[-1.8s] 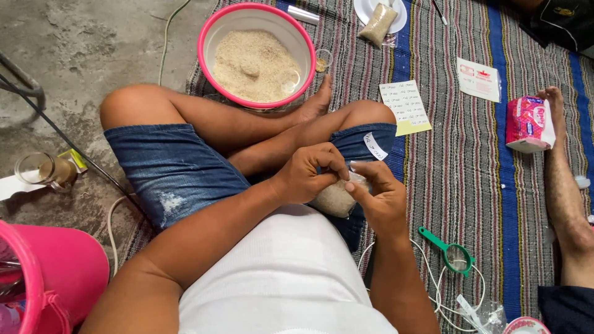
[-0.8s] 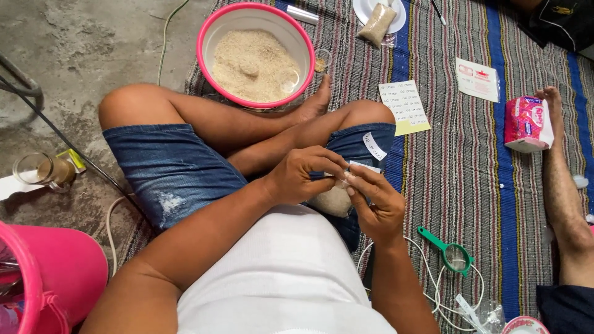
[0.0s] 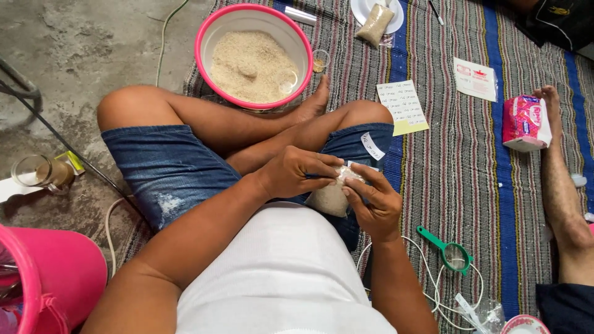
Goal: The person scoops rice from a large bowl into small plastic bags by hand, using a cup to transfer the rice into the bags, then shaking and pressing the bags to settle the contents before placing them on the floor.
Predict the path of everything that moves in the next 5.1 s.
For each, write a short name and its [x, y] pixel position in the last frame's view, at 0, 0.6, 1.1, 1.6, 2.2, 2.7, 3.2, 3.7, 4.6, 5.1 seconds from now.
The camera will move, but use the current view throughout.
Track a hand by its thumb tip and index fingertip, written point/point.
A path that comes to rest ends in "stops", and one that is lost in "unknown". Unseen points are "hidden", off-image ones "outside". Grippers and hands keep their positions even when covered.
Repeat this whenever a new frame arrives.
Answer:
white handwritten price label: [371, 146] [369, 146] [380, 145] [340, 185] [343, 183] [345, 181] [346, 180] [345, 177] [339, 177] [339, 169]
left hand: [332, 182]/[338, 174] [334, 183]/[341, 176] [334, 183]/[340, 175] [330, 199]/[337, 175] [329, 179]/[336, 175] [332, 179]/[335, 177] [332, 179]/[330, 177] [332, 182]/[334, 168] [328, 156]/[335, 153] [327, 175]/[331, 152]
right hand: [345, 188]/[348, 180] [380, 151]/[378, 158] [388, 156]/[387, 166] [354, 186]/[359, 193] [354, 185]/[359, 193] [356, 183]/[360, 192] [353, 182]/[360, 189] [339, 184]/[356, 164] [316, 208]/[344, 171] [317, 199]/[340, 174]

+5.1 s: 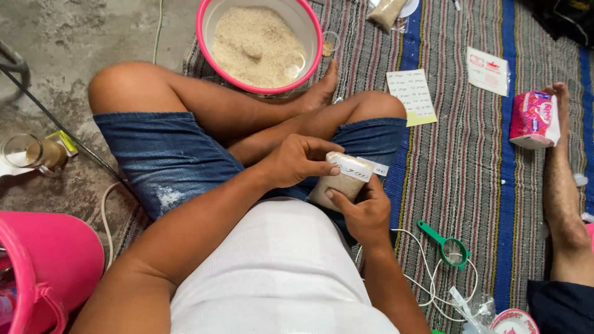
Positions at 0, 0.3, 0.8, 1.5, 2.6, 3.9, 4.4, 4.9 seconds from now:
small plastic bag filled with rice: [341, 183] [358, 143] [395, 47] [367, 38] [368, 44] stops
white handwritten price label: [350, 168] [367, 129] [411, 31] [378, 25] stops
clear open plastic bag: hidden hidden hidden hidden hidden hidden [383, 87] [288, 2]
left hand: [337, 173]/[342, 149] [330, 109]/[351, 109] [274, 117]/[272, 106] [273, 115]/[272, 109] [276, 110]/[274, 106] [281, 127]/[272, 124] [286, 126]/[282, 124] [263, 46]/[253, 28]
right hand: [324, 197]/[349, 172] [342, 163]/[367, 133] [389, 52]/[406, 44] [364, 38]/[374, 37] [377, 45]/[380, 42] [388, 131]/[385, 132] [382, 100]/[386, 101] [301, 15]/[295, 25]

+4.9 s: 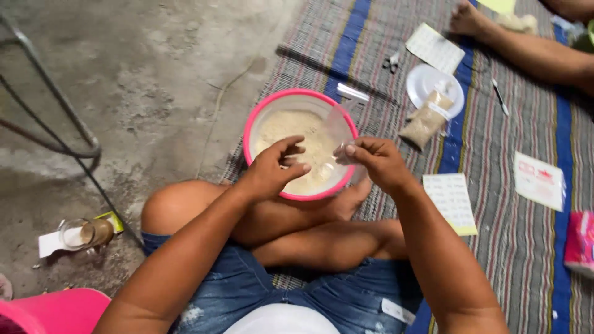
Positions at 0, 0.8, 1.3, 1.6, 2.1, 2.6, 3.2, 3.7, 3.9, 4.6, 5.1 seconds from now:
clear open plastic bag: [338, 132] [301, 146] [291, 135] [292, 142] [284, 142] [288, 136] [295, 144] [291, 150] [295, 150] [296, 153] [295, 161]
left hand: [309, 167]/[302, 138] [280, 136]/[276, 122] [259, 124]/[255, 116] [274, 127]/[269, 115] [254, 119]/[254, 101] [236, 115]/[212, 96] [297, 151]/[298, 152] [287, 141]/[285, 142] [291, 155]/[286, 143] [293, 144]/[293, 144] [285, 163]/[291, 145]
right hand: [348, 147]/[342, 151] [347, 135]/[330, 149] [328, 144]/[324, 149] [317, 145]/[317, 146] [305, 148]/[299, 138] [309, 139]/[312, 142] [296, 142]/[310, 150] [301, 156]/[301, 158] [299, 152]/[300, 152] [300, 158]/[300, 151] [301, 162]/[303, 165]

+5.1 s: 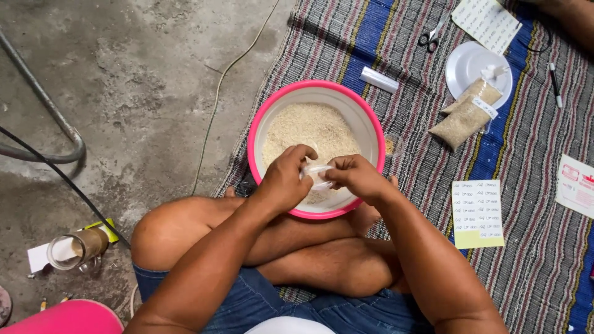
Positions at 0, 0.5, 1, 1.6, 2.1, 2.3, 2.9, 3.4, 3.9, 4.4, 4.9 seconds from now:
clear open plastic bag: [317, 175] [305, 164] [284, 142] [283, 141] [285, 141] [285, 141] [285, 141] [290, 146] [290, 146] [285, 139] [282, 138]
left hand: [306, 179]/[314, 157] [287, 159]/[298, 161] [270, 147]/[280, 135] [272, 150]/[282, 133] [273, 148]/[283, 132] [273, 148]/[283, 132] [272, 149]/[283, 133] [274, 151]/[284, 134] [274, 151]/[283, 136] [270, 146]/[281, 128] [269, 146]/[281, 129]
right hand: [325, 176]/[327, 180] [318, 169]/[315, 161] [313, 171]/[315, 136] [309, 154]/[306, 135] [303, 138]/[303, 141] [303, 139]/[303, 141] [315, 130]/[316, 135] [380, 117]/[378, 118] [396, 138]/[397, 142] [327, 159]/[321, 141] [315, 156]/[309, 149]

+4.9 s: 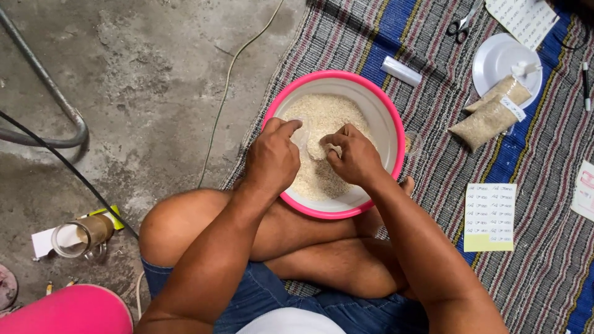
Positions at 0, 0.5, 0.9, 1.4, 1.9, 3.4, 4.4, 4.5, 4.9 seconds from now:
right hand: [333, 154]/[327, 146] [328, 158]/[324, 148] [325, 158]/[322, 147] [324, 158]/[321, 148] [322, 155]/[320, 147] [427, 135]/[425, 135] [321, 168]/[321, 132] stops

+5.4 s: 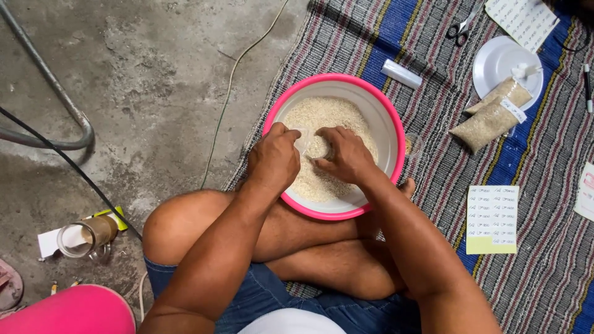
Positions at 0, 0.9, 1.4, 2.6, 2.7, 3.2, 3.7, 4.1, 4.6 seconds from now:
clear open plastic bag: [302, 142] [308, 153] [306, 154] [311, 148] [312, 154] [314, 150] [314, 142] stops
small clear plastic scoop cup: [318, 148] [321, 152] [317, 151] hidden hidden [349, 167] [349, 167] [349, 167] [332, 152]
left hand: [290, 148]/[300, 138] [306, 162]/[308, 145] [303, 157]/[304, 152] [294, 152]/[306, 145] [295, 154]/[308, 148] [293, 151]/[308, 143] [297, 147]/[311, 137] stops
right hand: [318, 164]/[319, 134] [325, 168]/[320, 134] [318, 162]/[315, 132] [316, 154]/[315, 139] [338, 135]/[339, 130] [337, 147]/[351, 148] [336, 155]/[345, 144] [354, 136]/[356, 125] [330, 164]/[332, 153]

